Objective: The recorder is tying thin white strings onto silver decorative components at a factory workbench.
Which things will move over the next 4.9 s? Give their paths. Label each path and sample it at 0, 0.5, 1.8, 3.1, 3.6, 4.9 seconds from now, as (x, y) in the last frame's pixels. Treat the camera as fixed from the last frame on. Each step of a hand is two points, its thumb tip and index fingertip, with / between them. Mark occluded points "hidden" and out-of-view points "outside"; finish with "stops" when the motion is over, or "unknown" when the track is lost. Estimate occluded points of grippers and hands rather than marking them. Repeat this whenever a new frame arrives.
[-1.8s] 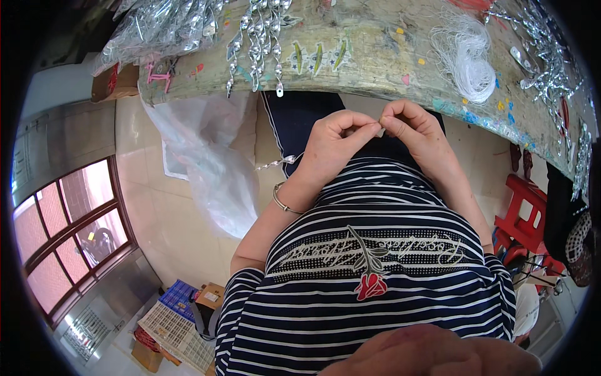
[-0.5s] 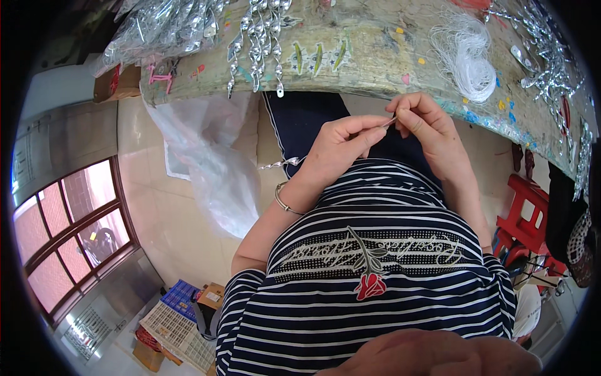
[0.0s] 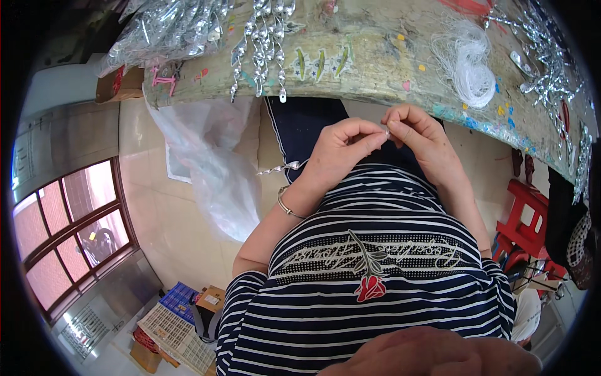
silver twisted metal rod: (294, 165) (356, 148) (267, 45) hidden hidden hidden
thin white string: (387, 132) (425, 124) hidden hidden hidden hidden
left hand: (380, 139)/(383, 135) (358, 160)/(359, 140) (266, 54)/(252, 34) (361, 142)/(369, 135) (360, 146)/(368, 138) (273, 75)/(271, 48)
right hand: (394, 125)/(389, 125) (471, 84)/(469, 87) (426, 9)/(421, 9) (507, 29)/(505, 29) (497, 25)/(499, 20) (412, 108)/(404, 82)

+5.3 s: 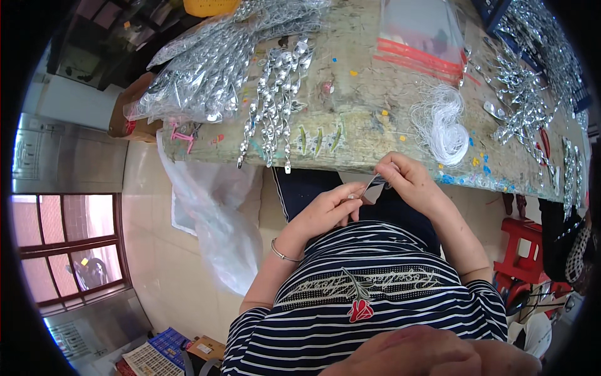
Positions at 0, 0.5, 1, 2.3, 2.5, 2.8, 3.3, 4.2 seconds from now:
silver twisted metal rod: (357, 195) (358, 178) (357, 185) (345, 189) (329, 190) (323, 187) (340, 194) (341, 192)
thin white string: (380, 186) (387, 181) (383, 181) (371, 175) (373, 179) (376, 179) (362, 196) (367, 179)
left hand: (360, 204)/(367, 189) (355, 183)/(362, 172) (358, 189)/(362, 177) (363, 197)/(363, 193) (349, 195)/(349, 192) (342, 192)/(341, 191) (356, 199)/(354, 198) (352, 195)/(353, 175)
right hand: (379, 170)/(377, 169) (398, 156)/(385, 154) (392, 170)/(381, 160) (382, 176)/(375, 169) (402, 164)/(397, 156) (412, 170)/(407, 159) (368, 201)/(365, 198) (377, 188)/(376, 187)

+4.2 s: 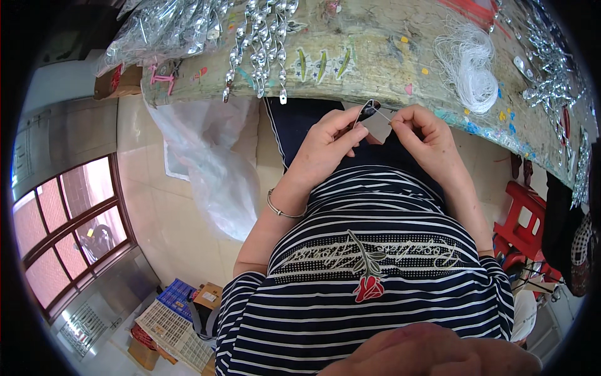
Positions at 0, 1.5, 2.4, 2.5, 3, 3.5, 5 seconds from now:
silver twisted metal rod: (349, 127) (294, 166) (294, 161) (294, 159) (270, 171) (297, 154) (302, 153)
thin white string: (383, 115) (389, 125) (378, 120) (377, 122) (382, 132) (389, 120) (394, 124)
left hand: (364, 132)/(365, 108) (369, 151)/(381, 125) (378, 130)/(380, 126) (374, 132)/(377, 128) (338, 142)/(342, 138) (379, 128)/(384, 124) (382, 131)/(387, 127)
right hand: (395, 127)/(393, 125) (395, 118)/(390, 117) (383, 118)/(379, 118) (382, 119)/(377, 118) (426, 125)/(424, 122) (399, 125)/(399, 123) (407, 120)/(396, 118)

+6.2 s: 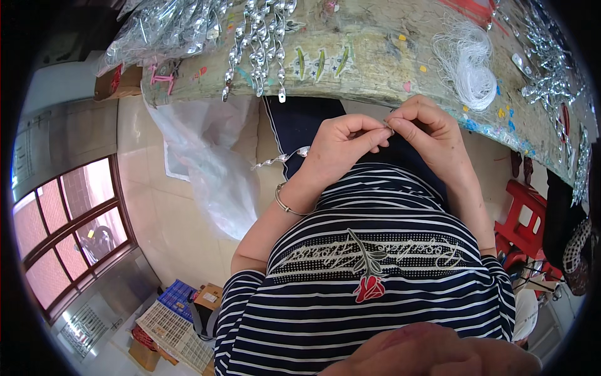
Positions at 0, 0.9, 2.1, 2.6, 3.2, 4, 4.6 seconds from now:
thin white string: (389, 127) (387, 122) (397, 119) (390, 122) (382, 122) (378, 117) (381, 122)
left hand: (383, 135)/(386, 133) (382, 128)/(386, 125) (376, 128)/(378, 123) (379, 129)/(382, 124) (376, 126)/(380, 124) stops
right hand: (397, 124)/(391, 123) (395, 119)/(391, 119) (421, 113)/(422, 116) (408, 119)/(402, 124) (392, 131)/(392, 124) (391, 115)/(388, 114) (390, 127)/(389, 121)

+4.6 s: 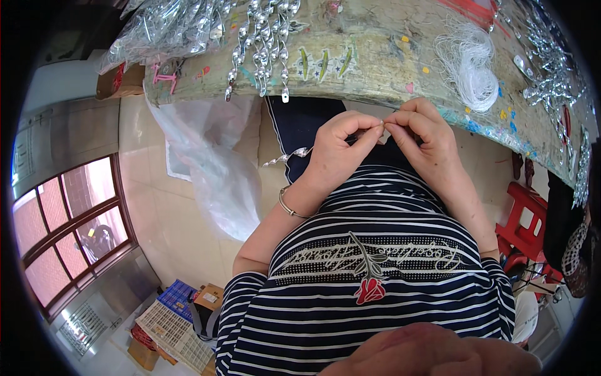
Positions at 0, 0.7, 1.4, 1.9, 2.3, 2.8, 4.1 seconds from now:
silver twisted metal rod: (300, 152) (301, 154) (298, 153) (293, 153) (290, 154) (289, 155) (264, 52)
thin white string: (384, 123) (383, 123) (384, 125) (384, 128) (390, 136) (412, 131) hidden
left hand: (379, 132)/(381, 129) (377, 128)/(379, 129) (377, 133)/(378, 131) (380, 136)/(381, 131) (380, 141)/(381, 140) (374, 149)/(378, 147) (264, 84)/(261, 81)
right hand: (393, 128)/(392, 121) (391, 127)/(391, 125) (390, 128)/(391, 127) (392, 131)/(389, 126) (399, 125)/(396, 127) (456, 98)/(454, 108) (496, 37)/(492, 37)

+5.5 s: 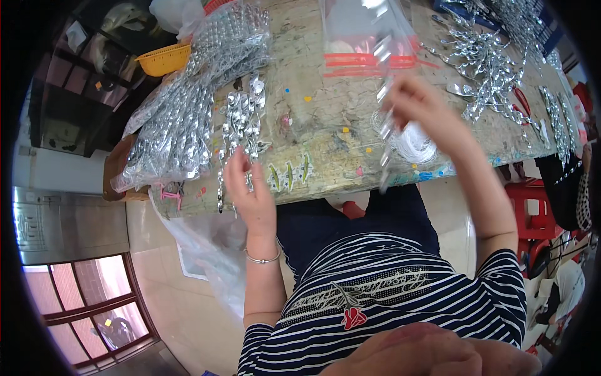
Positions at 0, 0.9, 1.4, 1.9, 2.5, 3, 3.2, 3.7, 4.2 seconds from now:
silver twisted metal rod: (385, 92) (306, 192) (322, 197) (312, 203) (321, 213) (314, 212) (321, 214) (323, 214) (323, 202)
thin white string: hidden hidden (362, 97) (353, 154) (349, 213) (344, 204) (343, 211) (343, 215) (342, 194)
left hand: (258, 165)/(240, 148) (315, 203)/(316, 192) (327, 210)/(327, 192) (331, 215)/(321, 191) (336, 218)/(338, 212) (331, 214)/(331, 213) (336, 216)/(337, 216) (335, 220)/(334, 219) (327, 212)/(330, 197)
right hand: (397, 90)/(398, 96) (354, 81)/(361, 77) (352, 86)/(358, 85) (344, 180)/(348, 180) (352, 203)/(355, 203) (359, 207)/(353, 196) (349, 218)/(341, 208) (350, 224)/(349, 216) (356, 201)/(356, 201)

